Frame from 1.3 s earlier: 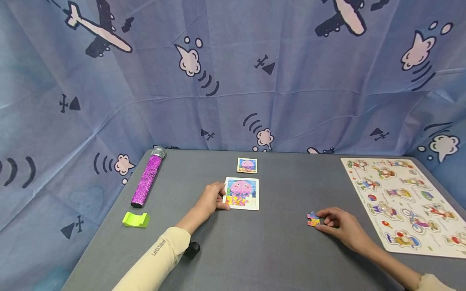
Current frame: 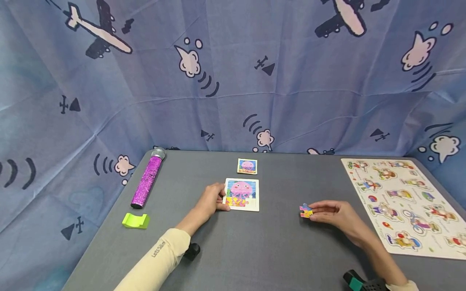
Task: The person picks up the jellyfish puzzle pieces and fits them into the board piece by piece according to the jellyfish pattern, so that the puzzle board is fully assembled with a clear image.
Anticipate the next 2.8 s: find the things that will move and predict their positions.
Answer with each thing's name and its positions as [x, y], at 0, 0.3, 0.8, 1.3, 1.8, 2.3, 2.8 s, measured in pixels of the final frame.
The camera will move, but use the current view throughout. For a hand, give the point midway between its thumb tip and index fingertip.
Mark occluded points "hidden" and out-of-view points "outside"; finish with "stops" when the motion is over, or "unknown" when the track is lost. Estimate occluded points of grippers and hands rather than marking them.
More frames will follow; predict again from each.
colorful jellyfish puzzle piece: [306, 211] [293, 205] [279, 200] [262, 200] [252, 201] stops
right hand: [317, 212] [305, 206] [290, 202] [273, 201] [263, 201] stops

